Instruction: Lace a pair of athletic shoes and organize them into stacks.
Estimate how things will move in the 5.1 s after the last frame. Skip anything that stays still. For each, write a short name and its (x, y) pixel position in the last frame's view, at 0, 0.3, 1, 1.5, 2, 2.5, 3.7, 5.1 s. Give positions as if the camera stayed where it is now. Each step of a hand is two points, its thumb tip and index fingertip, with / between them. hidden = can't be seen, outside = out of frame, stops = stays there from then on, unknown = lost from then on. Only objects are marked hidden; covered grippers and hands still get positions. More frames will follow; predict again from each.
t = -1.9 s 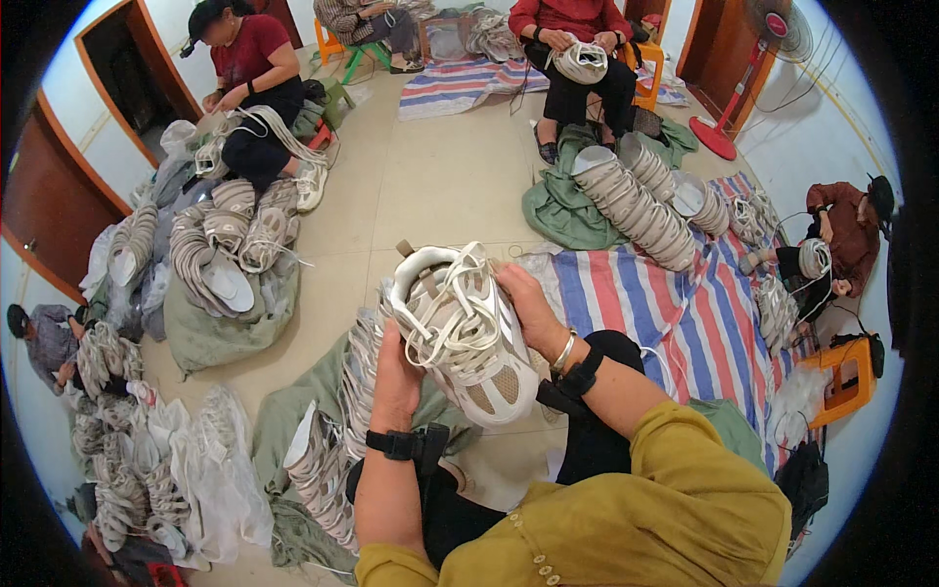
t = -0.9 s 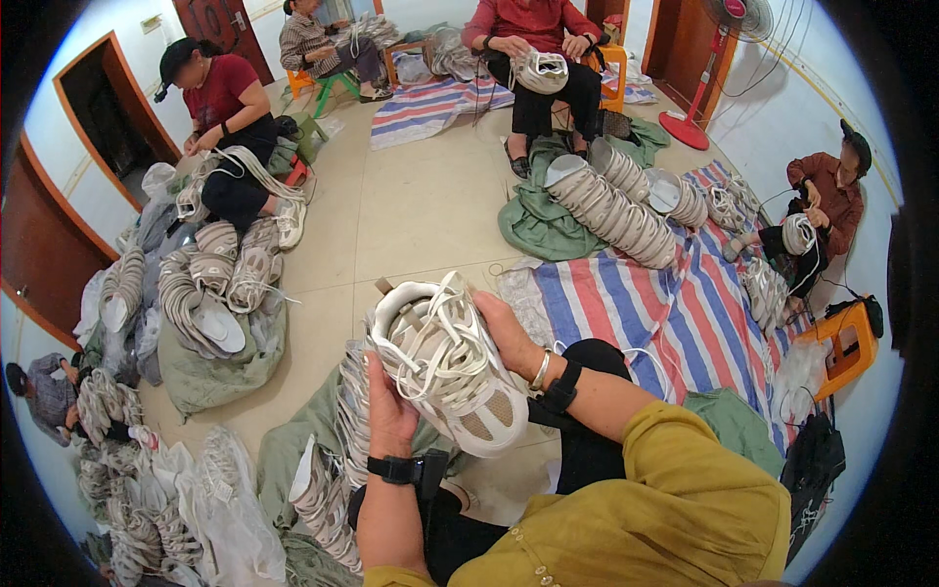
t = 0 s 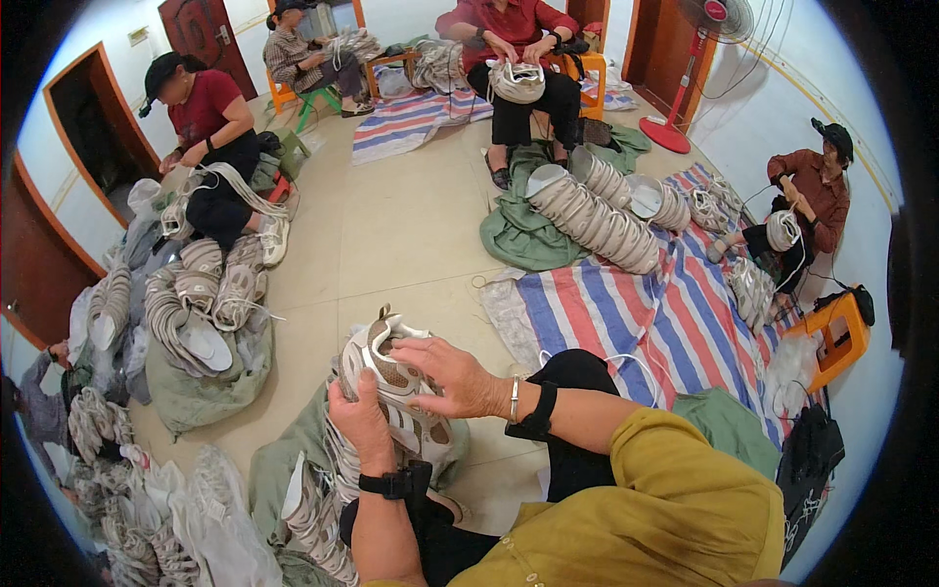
left hand: (364, 369)/(360, 372) (361, 370)/(356, 372) (357, 369)/(350, 372) (353, 369)/(358, 371) (340, 370)/(360, 367) (340, 372)/(356, 373) (333, 373)/(352, 371) (329, 375)/(350, 352)
right hand: (415, 402)/(396, 355) (422, 388)/(413, 353) (430, 370)/(428, 370) (439, 340)/(436, 330) (439, 336)/(431, 332) (434, 350)/(429, 349) (433, 353)/(430, 348) (441, 317)/(430, 328)

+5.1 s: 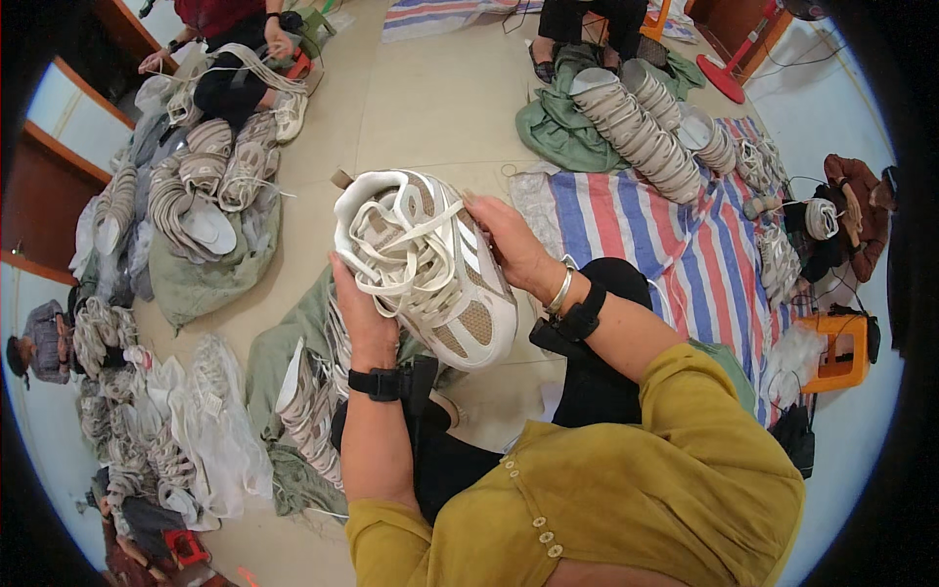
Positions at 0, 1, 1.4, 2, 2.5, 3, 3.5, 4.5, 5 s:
pair of laced beige and white sneaker uppers: (424, 266) (439, 266) (442, 270) (456, 268) (479, 266) (462, 266) (469, 261) (451, 289) (447, 282)
left hand: (332, 253)/(359, 228) (358, 252)/(382, 235) (362, 254)/(385, 233) (377, 253)/(396, 236) (401, 236)/(417, 223) (377, 234)/(395, 222) (353, 236)/(395, 214) (348, 244)/(383, 226) (350, 242)/(371, 227)
right hand: (470, 195)/(455, 207) (477, 195)/(469, 199) (479, 198)/(471, 207) (492, 191)/(479, 194) (506, 190)/(486, 195) (494, 200)/(470, 205) (502, 193)/(476, 197) (494, 232)/(464, 233) (482, 208)/(471, 203)

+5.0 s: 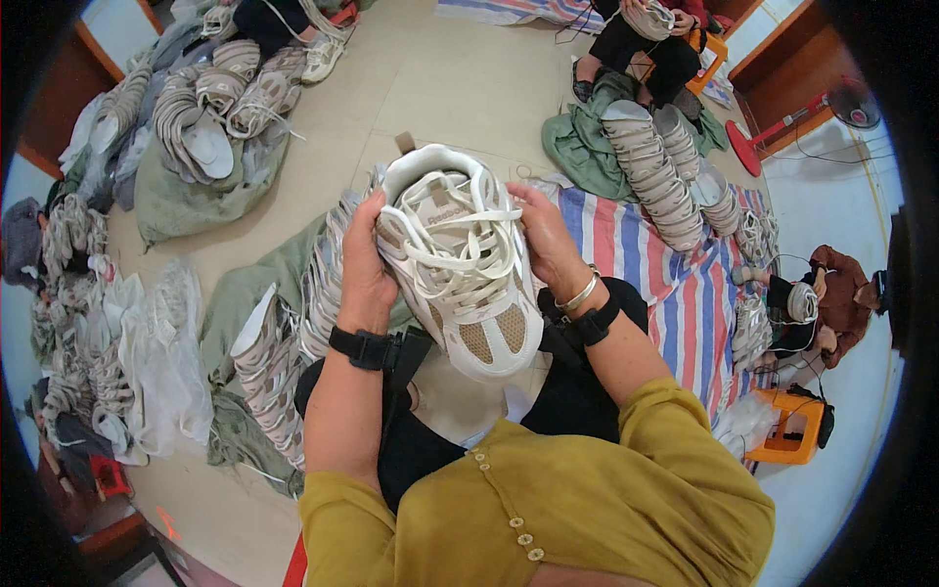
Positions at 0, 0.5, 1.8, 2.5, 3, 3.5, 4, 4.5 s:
pair of laced beige and white sneaker uppers: (458, 261) (416, 250) (459, 258) (461, 264) (459, 264) (480, 247) (471, 249) (430, 258)
left hand: (375, 192)/(397, 184) (391, 200)/(361, 185) (370, 193)/(392, 182) (367, 197)/(406, 187) (366, 198)/(409, 188) (412, 204)/(410, 175) (405, 198)/(408, 184) (368, 213)/(388, 200)
right hand: (510, 198)/(498, 191) (468, 261)/(465, 247) (513, 191)/(490, 194) (503, 206)/(476, 207) (505, 205)/(480, 207) (535, 202)/(505, 196) (516, 201)/(485, 199) (486, 199)/(456, 203)

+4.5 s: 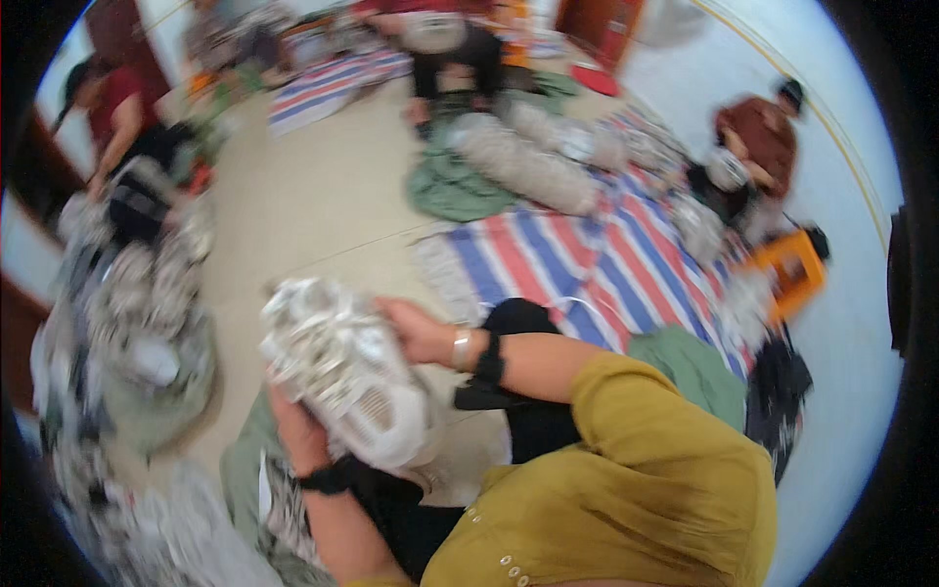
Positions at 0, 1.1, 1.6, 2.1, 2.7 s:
pair of laced beige and white sneaker uppers: (349, 373) (352, 370) (357, 368) (320, 372) (286, 447)
left hand: (280, 366)/(293, 344) (273, 366)/(282, 349) (263, 365)/(297, 344) (250, 374)/(258, 355) (236, 453)/(242, 437)
right hand: (367, 299)/(346, 316) (359, 291)/(346, 310) (366, 292)/(362, 311) (360, 287)/(357, 294) (343, 311)/(337, 313)

